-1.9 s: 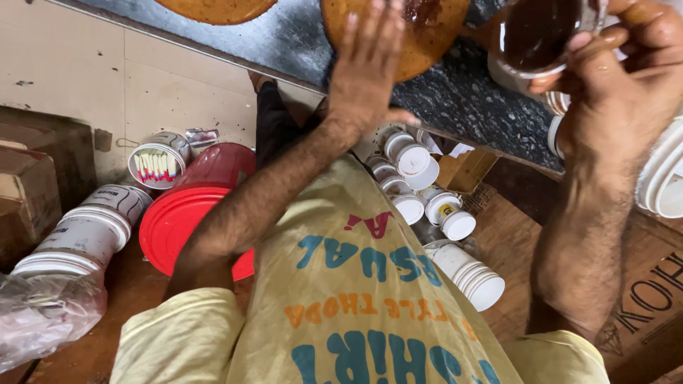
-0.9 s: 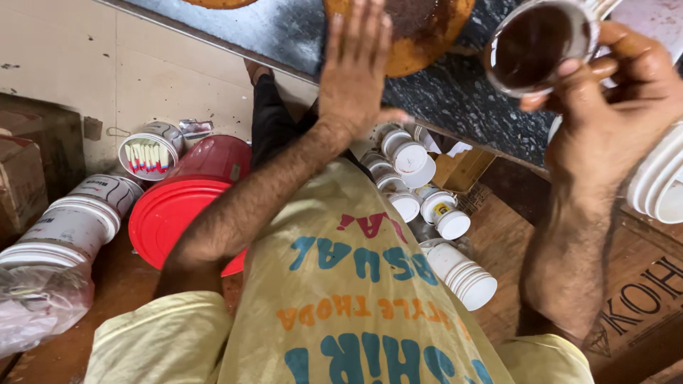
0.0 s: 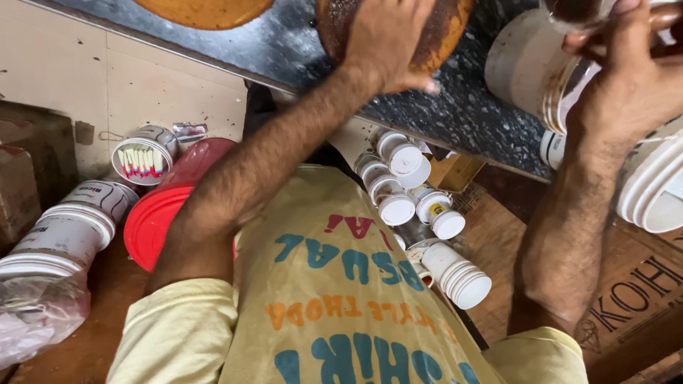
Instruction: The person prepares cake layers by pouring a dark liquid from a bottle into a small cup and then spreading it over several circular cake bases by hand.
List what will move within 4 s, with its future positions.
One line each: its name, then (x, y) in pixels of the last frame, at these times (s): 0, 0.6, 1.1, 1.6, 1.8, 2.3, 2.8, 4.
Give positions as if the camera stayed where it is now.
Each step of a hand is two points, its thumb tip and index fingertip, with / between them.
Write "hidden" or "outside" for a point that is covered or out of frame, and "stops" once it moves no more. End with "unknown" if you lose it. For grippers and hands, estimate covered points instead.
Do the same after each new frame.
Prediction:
small clear plastic cup: (576, 11) (493, 40) outside (583, 3) (581, 21) (462, 75) (513, 20) (567, 74)
left hand: (435, 93)/outside (394, 81)/outside (387, 75)/outside (443, 80)/outside (427, 130)/(450, 16) (414, 112)/(343, 35) (417, 114)/(389, 12) (431, 85)/outside
right hand: (634, 10)/outside (522, 54)/(539, 39) outside outside (615, 31)/(644, 5) (477, 96)/(490, 86) (536, 50)/(554, 64) (566, 84)/(566, 55)

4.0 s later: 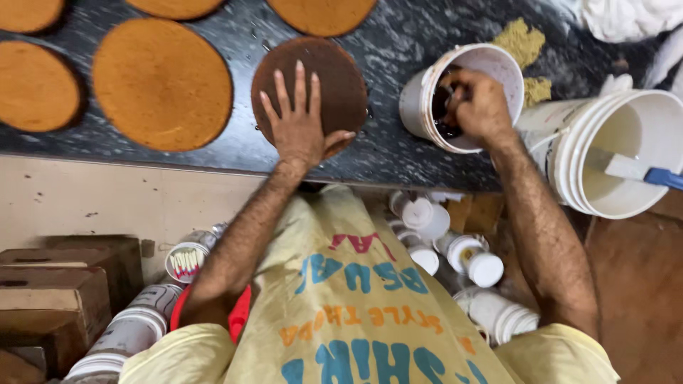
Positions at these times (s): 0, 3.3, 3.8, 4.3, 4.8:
small clear plastic cup: (452, 98) outside outside outside outside
left hand: (353, 135)/(312, 72) (348, 76)/outside (331, 16)/outside (365, 42)/outside (333, 47)/outside
right hand: (455, 105)/(444, 86) outside outside outside outside

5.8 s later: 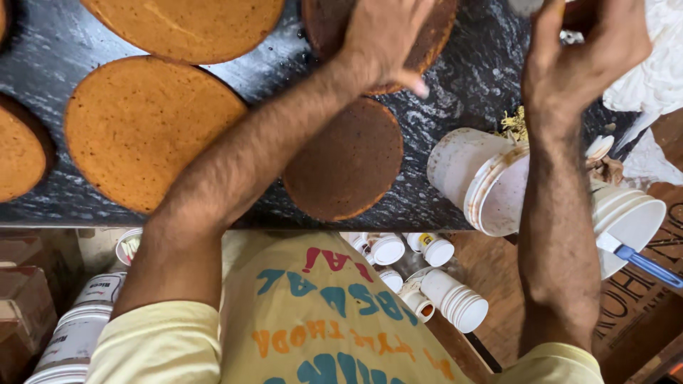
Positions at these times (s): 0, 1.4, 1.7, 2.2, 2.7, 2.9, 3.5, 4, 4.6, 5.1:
small clear plastic cup: (526, 5) (494, 167) (499, 171) (518, 165) (519, 165) (514, 160) (519, 163) (514, 165) (512, 164) (509, 168)
right hand: outside/(575, 1) (519, 179)/(526, 176) (524, 178)/(532, 179) (529, 182)/(544, 171) (524, 182)/(537, 172) (522, 180)/(537, 175) (526, 179)/(536, 180) (526, 182)/(534, 180) (523, 179)/(531, 180) (530, 187)/(540, 184)

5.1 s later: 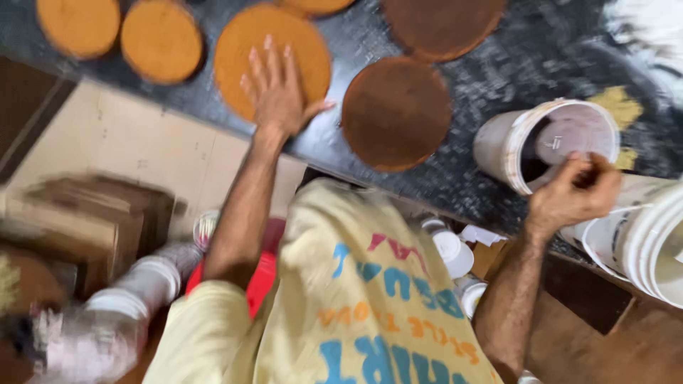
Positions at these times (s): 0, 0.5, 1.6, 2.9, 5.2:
small clear plastic cup: (562, 143) (565, 162) (570, 153) (547, 142) (619, 63)
left hand: (340, 100)/(286, 40) (325, 125)/(292, 59) (332, 144)/(316, 98) (337, 148)/(323, 103) (458, 141)/(477, 52)
right hand: (586, 164)/(597, 158) (571, 170)/(587, 151) (600, 173)/(604, 149) (574, 163)/(572, 135) (661, 68)/(673, 56)

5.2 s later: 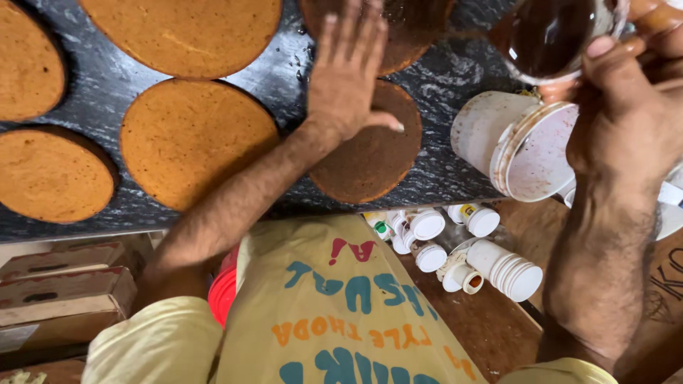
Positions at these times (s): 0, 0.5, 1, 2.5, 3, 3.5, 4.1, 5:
small clear plastic cup: (557, 34) hidden hidden (532, 6) (482, 129) (435, 185) (360, 248) (384, 205)
left hand: (396, 132)/(384, 20) (376, 56)/outside (424, 73)/(405, 2) unknown
right hand: (609, 39)/(623, 17) outside outside outside (516, 147)/(529, 122) (473, 184)/(489, 187) (385, 259)/(389, 262) (419, 228)/(429, 241)

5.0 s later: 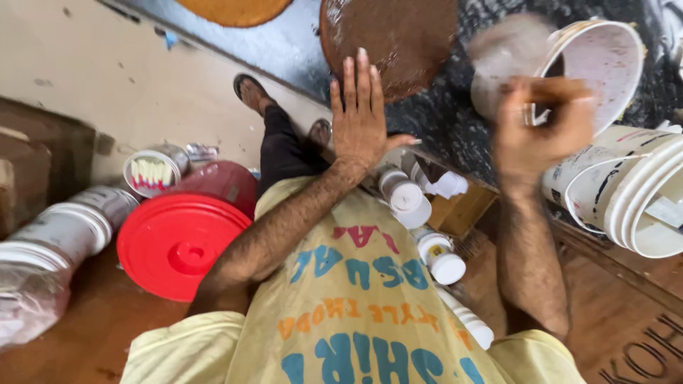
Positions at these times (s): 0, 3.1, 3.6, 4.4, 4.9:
small clear plastic cup: (512, 51) outside outside outside hidden
left hand: (414, 144)/(371, 68) outside outside (315, 12)/outside unknown
right hand: (531, 87)/(548, 89) outside outside outside outside

